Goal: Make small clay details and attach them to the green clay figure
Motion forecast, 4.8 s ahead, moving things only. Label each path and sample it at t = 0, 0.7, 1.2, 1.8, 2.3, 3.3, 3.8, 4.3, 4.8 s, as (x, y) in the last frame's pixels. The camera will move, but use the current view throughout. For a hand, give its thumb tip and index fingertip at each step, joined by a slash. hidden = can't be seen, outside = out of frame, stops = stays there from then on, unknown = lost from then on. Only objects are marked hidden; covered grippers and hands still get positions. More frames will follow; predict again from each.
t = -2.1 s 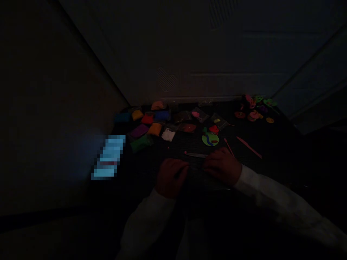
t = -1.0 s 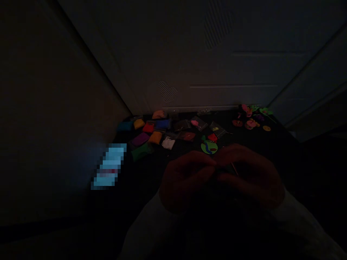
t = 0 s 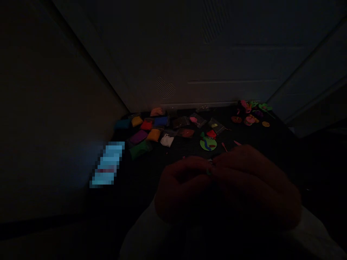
tiny pink clay piece: (184, 157) (184, 157) (184, 157) (184, 157) (184, 157) hidden hidden (185, 158) (197, 163)
small dark green clay piece: (209, 172) (202, 166) (196, 159) hidden hidden hidden hidden (167, 161) (192, 164)
left hand: (211, 178)/(211, 169) (205, 170)/(204, 165) (198, 162)/(199, 159) (196, 161)/(196, 157) unknown
right hand: (221, 185)/(209, 174) (216, 181)/(203, 169) (209, 173)/(198, 163) (205, 171)/(195, 160) (197, 154)/(193, 147) (184, 159)/(183, 159) (186, 160)/(184, 159) (185, 159)/(184, 157) (198, 169)/(195, 164)

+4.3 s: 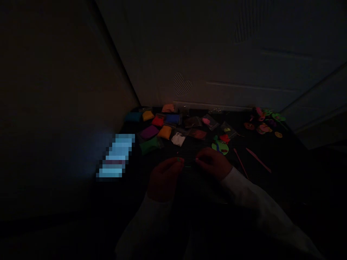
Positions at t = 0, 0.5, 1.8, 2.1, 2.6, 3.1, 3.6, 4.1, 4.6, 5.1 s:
tiny pink clay piece: (197, 160) (226, 170) (220, 171) (221, 172) (221, 173) (223, 165) hidden hidden hidden (200, 158)
small dark green clay piece: (183, 162) (217, 168) (214, 167) (215, 168) (215, 168) hidden hidden hidden hidden hidden
left hand: (181, 162)/(182, 160) (215, 172)/(216, 168) (213, 172)/(212, 168) (215, 173)/(215, 169) (214, 172)/(214, 169) (201, 160)/(203, 172) (182, 158)/(182, 161) (180, 160)/(178, 157) (180, 161)/(178, 157) (182, 165)/(179, 153)
right hand: (198, 161)/(197, 159) (228, 175)/(223, 170) (225, 178)/(220, 171) (225, 179)/(220, 172) (226, 179)/(220, 173) (228, 168)/(223, 164) (211, 164)/(208, 162) (201, 161)/(200, 160) (203, 162)/(201, 158) (238, 169)/(235, 163)

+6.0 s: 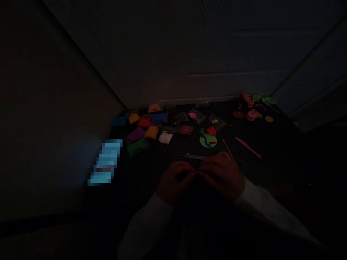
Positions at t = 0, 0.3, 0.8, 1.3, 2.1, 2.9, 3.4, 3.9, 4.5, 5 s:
pink flat sculpting tool: (248, 147) (248, 147) (223, 159) (198, 171) (198, 173) (197, 174) (245, 149) (250, 157) stops
left hand: (194, 174)/(195, 171) (189, 172)/(189, 170) (189, 172)/(189, 170) (191, 173)/(190, 171) (191, 173)/(191, 171) (178, 170)/(178, 168) (176, 167)/(177, 163) (172, 166)/(171, 162) stops
right hand: (204, 175)/(199, 169) (235, 155)/(234, 151) (247, 144)/(247, 145) (206, 180)/(202, 174) (205, 182)/(205, 180) (207, 183)/(203, 180) (251, 156)/(250, 152) (195, 178)/(191, 171) (204, 164)/(199, 160) (212, 159)/(213, 157)

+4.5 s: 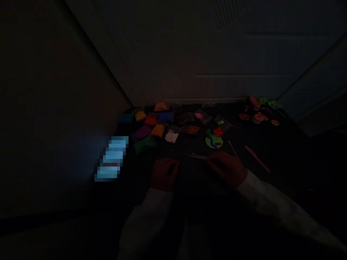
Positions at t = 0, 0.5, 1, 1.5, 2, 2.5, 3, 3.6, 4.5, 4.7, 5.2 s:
right hand: (210, 165)/(206, 160) (219, 160)/(219, 157) (225, 157)/(220, 153) (225, 158)/(222, 155) (215, 167)/(216, 163) (199, 176)/(199, 169) (207, 184)/(201, 172) (204, 186)/(198, 172) (205, 189)/(198, 171) (205, 187)/(199, 170) (209, 179)/(203, 168)

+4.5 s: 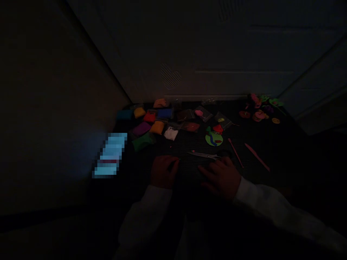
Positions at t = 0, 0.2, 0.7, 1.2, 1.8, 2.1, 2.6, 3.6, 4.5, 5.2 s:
right hand: (204, 186)/(198, 169) (204, 185)/(198, 167) (209, 176)/(203, 165) (208, 172)/(200, 166) (204, 167)/(198, 166) (203, 167)/(198, 166) (207, 169)/(202, 164) (207, 173)/(201, 166) (206, 180)/(199, 167) (209, 176)/(200, 167)

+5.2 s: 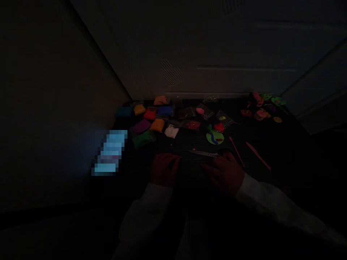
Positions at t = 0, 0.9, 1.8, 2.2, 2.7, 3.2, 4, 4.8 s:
left hand: (178, 160)/(178, 157) (179, 160)/(178, 157) (179, 160)/(178, 157) (179, 160)/(178, 157) (179, 160)/(178, 157) (179, 160)/(178, 156) (205, 171)/(211, 162) (207, 168)/(211, 162)
right hand: (210, 174)/(200, 165) (209, 175)/(202, 166) (212, 173)/(205, 165) (212, 165)/(207, 162) (206, 165)/(202, 165) (210, 164)/(206, 162) (214, 160)/(211, 159) (212, 161)/(210, 160)

